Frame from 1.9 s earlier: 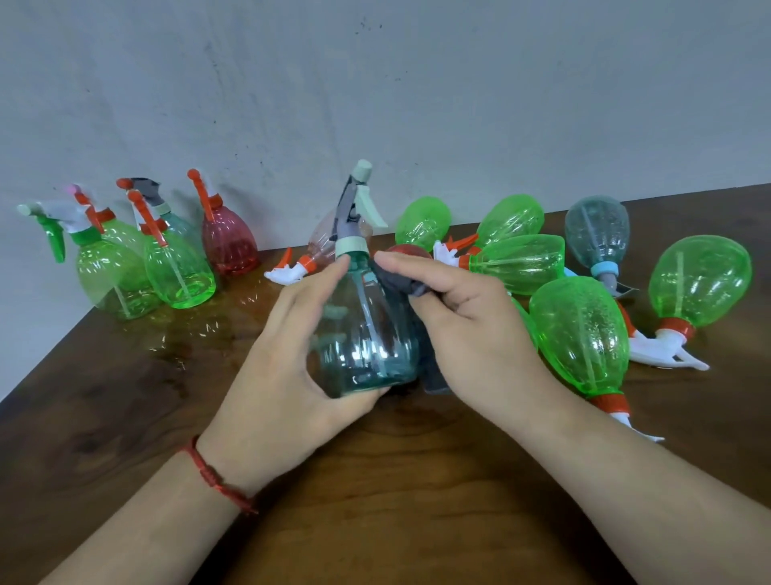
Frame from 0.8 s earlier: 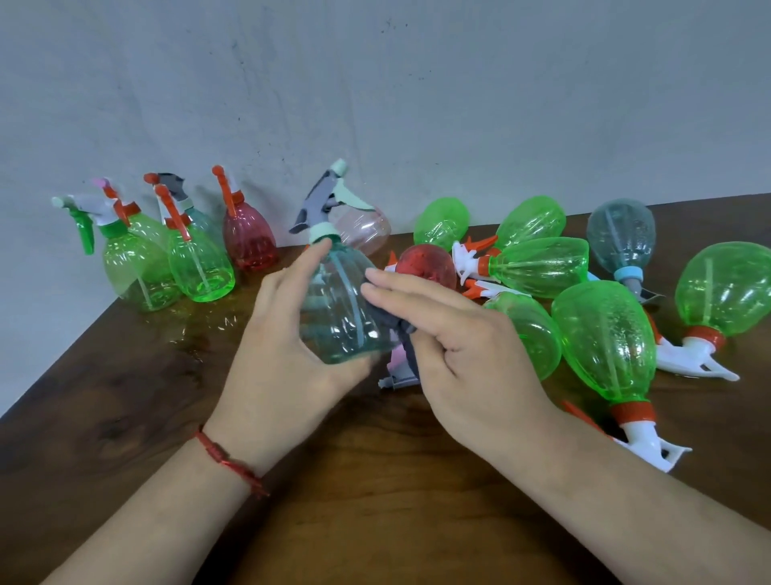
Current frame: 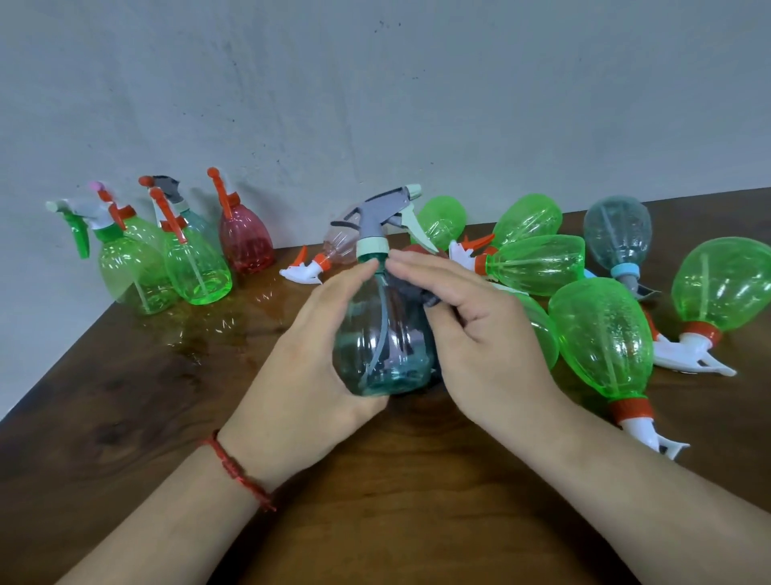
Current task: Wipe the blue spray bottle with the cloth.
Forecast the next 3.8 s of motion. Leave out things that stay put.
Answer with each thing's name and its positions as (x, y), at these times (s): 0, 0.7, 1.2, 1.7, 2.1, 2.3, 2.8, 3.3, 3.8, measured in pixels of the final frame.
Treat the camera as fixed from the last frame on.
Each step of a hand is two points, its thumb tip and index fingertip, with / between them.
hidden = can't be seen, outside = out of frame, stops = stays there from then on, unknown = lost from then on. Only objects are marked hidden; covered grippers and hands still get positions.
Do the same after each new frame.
blue-green spray bottle with mint trigger: (383, 326) (342, 305) (344, 292) (329, 300) (315, 268) (298, 262) (303, 269) (326, 305) (340, 308)
dark gray cloth: (424, 316) (386, 322) (420, 327) (378, 300) (392, 383) (394, 372) (400, 342) (415, 323) (413, 328)
left hand: (404, 384)/(377, 263) (335, 282)/(319, 266) (328, 294)/(319, 245) (327, 285)/(323, 246) (357, 323)/(296, 236) (335, 317)/(286, 231) (338, 325)/(296, 238) (354, 345)/(324, 250) (363, 332)/(332, 237)
right hand: (438, 307)/(393, 266) (424, 323)/(358, 306) (431, 291)/(401, 260) (390, 316)/(369, 279) (391, 306)/(342, 316) (412, 287)/(354, 313) (427, 270)/(363, 288) (414, 290)/(391, 278) (414, 293)/(401, 253)

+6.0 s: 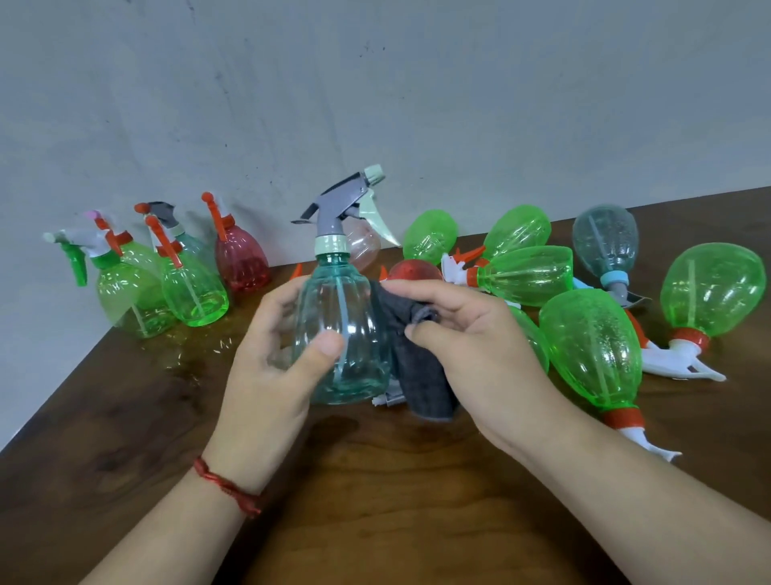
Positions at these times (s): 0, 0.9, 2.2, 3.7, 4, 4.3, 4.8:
blue-green spray bottle with mint trigger: (339, 321) (330, 328) (367, 358) (334, 348) (317, 317) (289, 303) (248, 306)
dark gray cloth: (416, 352) (401, 366) (405, 261) (454, 302) (395, 386) (343, 382) (297, 374)
left hand: (342, 322)/(322, 273) (349, 334)/(323, 278) (375, 355)/(377, 302) (323, 332)/(339, 285) (307, 321)/(310, 284) (277, 317)/(249, 270) (218, 336)/(190, 293)
right hand: (417, 331)/(388, 288) (407, 333)/(376, 301) (447, 295)/(393, 252) (481, 278)/(439, 249) (409, 353)/(351, 312) (347, 340)/(297, 283) (265, 338)/(212, 299)

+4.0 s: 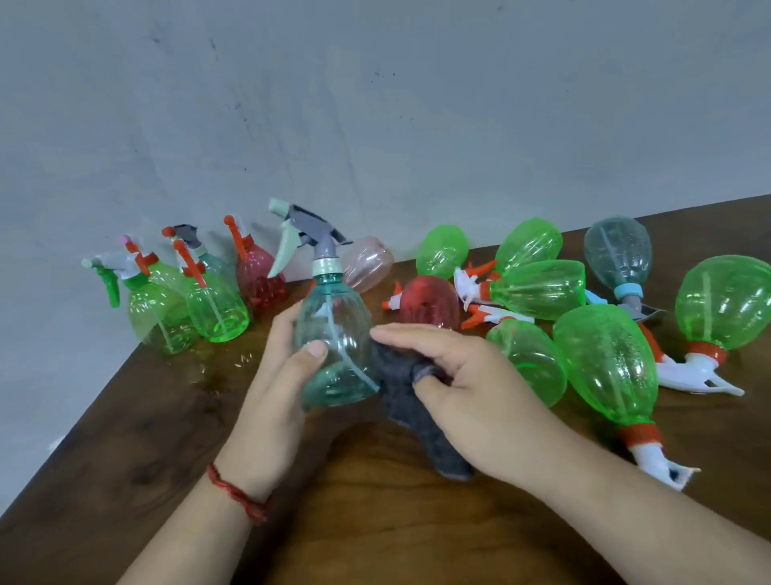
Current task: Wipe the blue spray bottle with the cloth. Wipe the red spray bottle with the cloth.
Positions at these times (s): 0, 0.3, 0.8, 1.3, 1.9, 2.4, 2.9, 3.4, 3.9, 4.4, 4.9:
blue-green spray bottle with mint trigger: (334, 334) (307, 321) (266, 323) (253, 298) stops
dark gray cloth: (412, 404) (361, 400) (317, 391) (290, 350) (444, 342) (443, 350) (425, 375) (423, 378) (410, 415) (412, 401) (444, 380)
red spray bottle with pink trigger: (429, 306) (429, 306) (429, 306) (429, 306) (429, 306) (375, 334) (340, 384) (374, 360) (372, 358) (341, 319) (349, 333)
left hand: (327, 343)/(329, 305) (298, 338)/(270, 293) (241, 354)/(214, 314) (253, 343)/(244, 338) (379, 405)/(405, 369) (385, 403)/(401, 388) (321, 421)/(347, 351) (354, 395)/(331, 325) (388, 401)/(358, 338) (364, 361)/(313, 289) (380, 397)/(327, 287)
right hand: (425, 371)/(369, 334) (365, 359)/(316, 305) (285, 356)/(235, 319) (274, 322)/(242, 293) (462, 316)/(429, 285) (461, 345)/(433, 301) (442, 373)/(404, 334) (440, 375)/(402, 332) (422, 390)/(391, 339) (428, 385)/(379, 329) (429, 348)/(427, 319)

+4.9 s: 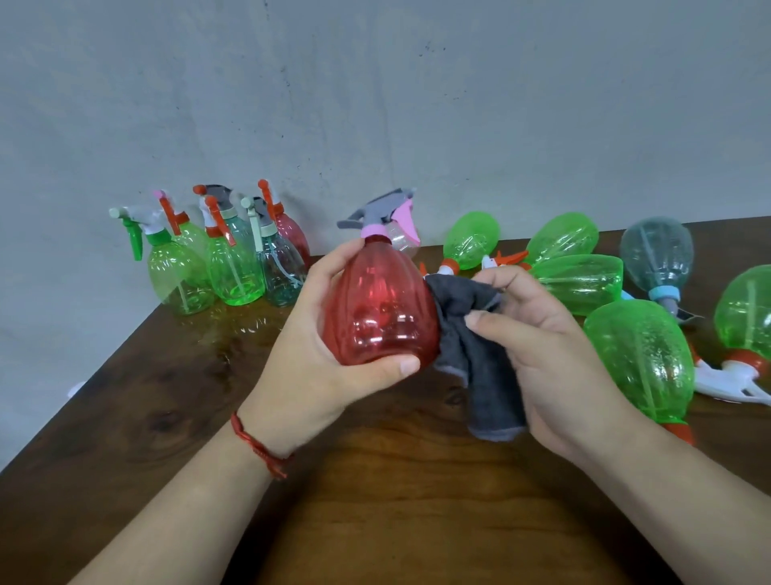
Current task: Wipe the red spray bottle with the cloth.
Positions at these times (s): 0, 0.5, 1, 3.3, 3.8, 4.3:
dark gray cloth: (478, 356) (487, 309) (469, 343) (453, 371) (468, 377) (479, 354)
red spray bottle with pink trigger: (379, 304) (403, 326) (405, 339) (370, 308) (378, 311) (403, 335)
left hand: (412, 365)/(367, 250) (426, 390)/(402, 266) (439, 388)/(411, 276) (423, 367)/(374, 260) (420, 374)/(375, 264) (447, 377)/(424, 266)
right hand: (465, 322)/(467, 292) (505, 291)/(480, 264) (457, 315)/(445, 276) (446, 341)/(422, 326) (451, 333)/(431, 317) (468, 315)/(445, 298)

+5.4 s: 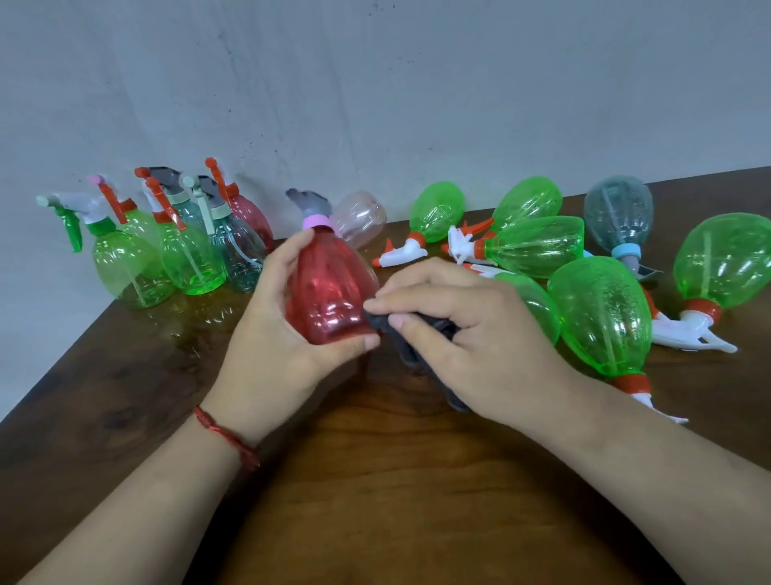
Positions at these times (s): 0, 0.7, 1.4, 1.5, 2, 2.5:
dark gray cloth: (418, 346) (448, 298) (413, 312) (425, 333) (450, 316) (403, 322)
red spray bottle with pink trigger: (330, 287) (370, 302) (355, 297) (349, 294) (379, 315) (340, 290)
left hand: (386, 344)/(323, 232) (405, 384)/(359, 247) (397, 363)/(342, 240) (398, 354)/(338, 236) (410, 381)/(376, 250) (397, 352)/(336, 233)
right hand: (403, 313)/(376, 303) (444, 256)/(432, 209) (412, 291)/(383, 252) (401, 295)/(392, 242) (426, 262)/(413, 235) (391, 317)/(366, 292)

